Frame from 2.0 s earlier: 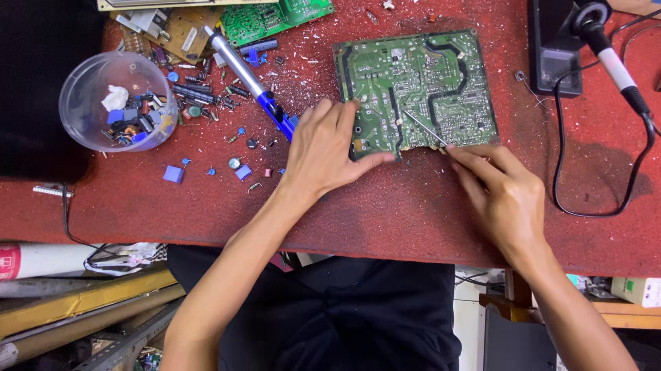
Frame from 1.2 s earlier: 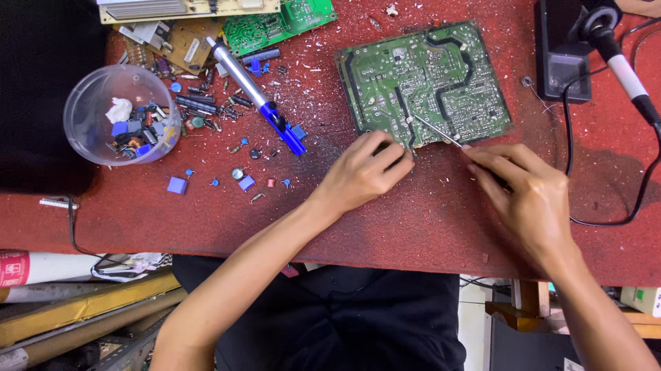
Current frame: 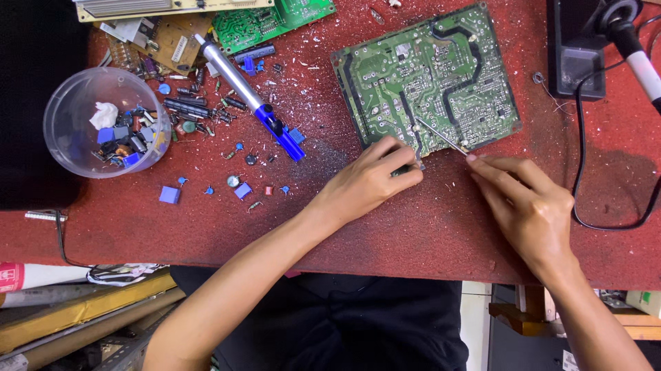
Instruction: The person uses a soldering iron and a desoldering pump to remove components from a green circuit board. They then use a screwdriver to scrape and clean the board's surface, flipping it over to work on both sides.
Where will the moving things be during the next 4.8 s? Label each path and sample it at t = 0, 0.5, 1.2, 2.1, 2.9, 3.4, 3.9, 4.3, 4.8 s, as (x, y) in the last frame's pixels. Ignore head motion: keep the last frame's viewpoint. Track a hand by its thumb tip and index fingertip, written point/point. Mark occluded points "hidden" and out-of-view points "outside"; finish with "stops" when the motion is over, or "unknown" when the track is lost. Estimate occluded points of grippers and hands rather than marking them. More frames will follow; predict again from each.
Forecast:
screwdriver with yellow and black handle: (464, 153) (459, 152) (461, 154) (466, 155) (466, 161) (464, 155) (473, 166) (469, 164) (465, 162)
right hand: (477, 177)/(472, 161) (464, 173)/(462, 151) (471, 176)/(469, 164) (482, 182)/(473, 164) (478, 185)/(473, 172) (473, 180)/(471, 166) (483, 187)/(479, 176) (486, 187)/(474, 171) (471, 184)/(469, 171)

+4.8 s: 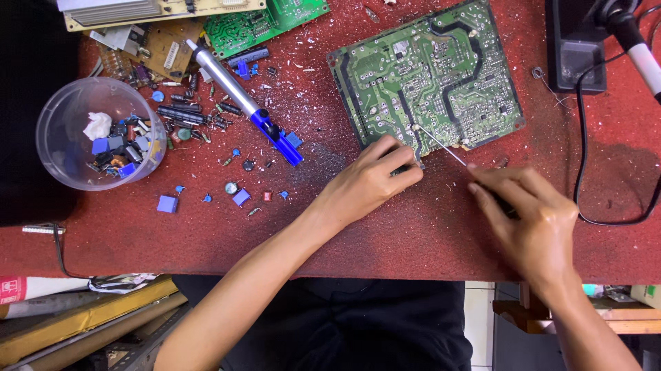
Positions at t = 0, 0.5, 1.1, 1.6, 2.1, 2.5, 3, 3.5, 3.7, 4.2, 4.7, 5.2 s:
green and brown circuit board with broken edge: (426, 80) (443, 98) (445, 94) (438, 95) (428, 95) (421, 93) stops
screwdriver with yellow and black handle: (466, 164) (454, 171) (458, 167) (460, 162) (455, 153) (447, 153) (452, 165) stops
left hand: (399, 167)/(409, 176) (398, 171)/(385, 175) (404, 172)/(388, 175) (402, 179)/(393, 177) (398, 188)/(397, 178) stops
right hand: (473, 186)/(470, 173) (470, 199)/(462, 178) (472, 191)/(467, 170) (477, 191)/(465, 166) (498, 190)/(462, 155) (456, 176)/(451, 155) (466, 191)/(461, 171) (462, 190)/(454, 168) (462, 191)/(458, 173) stops

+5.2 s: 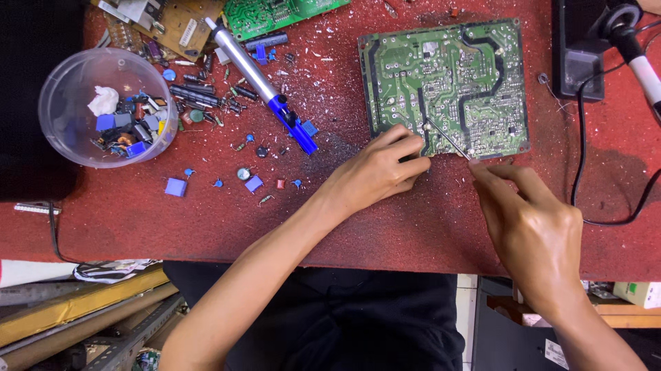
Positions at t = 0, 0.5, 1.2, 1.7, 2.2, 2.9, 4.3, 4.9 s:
green and brown circuit board with broken edge: (443, 90) (445, 91) (445, 92) (445, 97) (441, 93) (459, 115) (453, 112) (450, 111)
screwdriver with yellow and black handle: (468, 158) (470, 158) (462, 154) (522, 144) (491, 28) (531, 158) (491, 107) (482, 112)
left hand: (411, 179)/(418, 169) (412, 178)/(418, 170) (411, 174)/(417, 171) (410, 167)/(409, 171) (388, 152)/(387, 149) (393, 143)/(395, 134) (437, 195)/(439, 184) (439, 202)/(437, 186)
right hand: (481, 184)/(473, 168) (483, 183)/(474, 170) (467, 176)/(464, 159) (517, 153)/(529, 127) (484, 42)/(497, 29) (510, 163)/(523, 157) (503, 124)/(496, 109) (490, 126)/(486, 113)

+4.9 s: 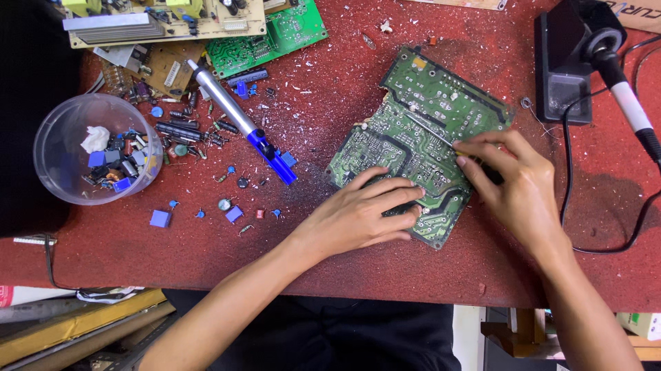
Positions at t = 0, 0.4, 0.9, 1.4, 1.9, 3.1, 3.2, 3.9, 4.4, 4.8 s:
green and brown circuit board with broken edge: (420, 144) (422, 147) (415, 108) (424, 115) stops
screwdriver with yellow and black handle: (452, 145) (501, 111) (498, 115) (461, 124) (463, 120) (469, 131) (468, 130) (470, 126) (474, 129) (475, 131)
left hand: (412, 235)/(410, 219) (378, 160)/(347, 118) (401, 86)/(346, 63) (405, 92)/(343, 78) (409, 97)/(349, 83) (404, 100)/(341, 91) stops
right hand: (461, 159)/(457, 146) (486, 119)/(500, 105) (479, 120)/(495, 110) (471, 146)/(470, 125) (471, 142)/(472, 121) (481, 145)/(481, 131) (482, 147)/(478, 132) (481, 146)/(479, 128) (487, 145)/(482, 129) (490, 147)/(485, 132)

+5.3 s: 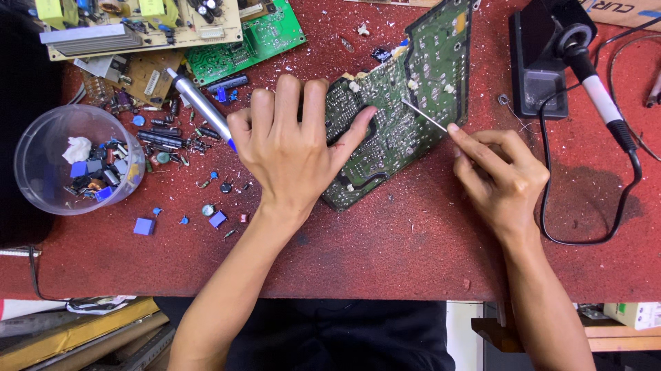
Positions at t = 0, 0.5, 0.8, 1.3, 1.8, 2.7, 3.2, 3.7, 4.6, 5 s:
green and brown circuit board with broken edge: (393, 113) (392, 114) (391, 114) (392, 114) (394, 116) (404, 116) (360, 114) (351, 122) (368, 116) (383, 86)
screwdriver with yellow and black handle: (446, 130) (451, 129) (451, 130) (452, 129) (454, 128) (518, 144) (500, 126) (458, 142) (472, 161) (437, 134)
left hand: (376, 104)/(313, 97) (371, 102)/(309, 96) (373, 102)/(310, 98) (373, 103)/(310, 99) (376, 104)/(313, 97) (390, 117)/(331, 96) (367, 168)/(356, 167) (356, 196)/(347, 179) (342, 155)/(341, 140) (338, 60)/(332, 55)
right hand: (463, 144)/(455, 130) (468, 143)/(460, 128) (466, 143)/(459, 129) (467, 141)/(459, 128) (468, 141)/(461, 127) (504, 136)/(526, 107) (484, 127)/(490, 111) (438, 154)/(450, 139) (460, 162)/(460, 139) (447, 155)/(442, 131)

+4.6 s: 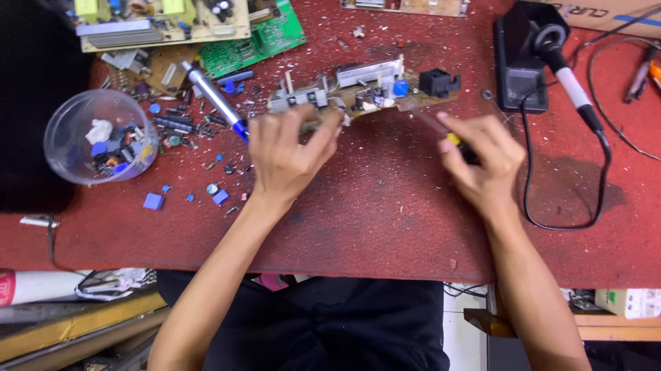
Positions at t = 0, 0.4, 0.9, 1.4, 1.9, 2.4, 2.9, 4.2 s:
green and brown circuit board with broken edge: (356, 95) (366, 61) (365, 59) (356, 124) (351, 139) (371, 127) (354, 84) (340, 73)
screwdriver with yellow and black handle: (451, 137) (419, 114) (401, 91) (471, 161) (457, 152) (504, 156) (443, 152) (401, 111)
left hand: (334, 129)/(333, 117) (326, 37)/(321, 33) (324, 36)/(320, 32) (346, 161)/(341, 149) (344, 207)/(378, 179) (352, 176)/(377, 148) (338, 64)/(339, 25) (325, 48)/(345, 42)
right hand: (441, 139)/(440, 117) (429, 133)/(423, 110) (413, 121)/(408, 93) (472, 165)/(459, 151) (442, 159)/(442, 146) (485, 162)/(486, 150) (434, 158)/(439, 129) (404, 121)/(398, 93)

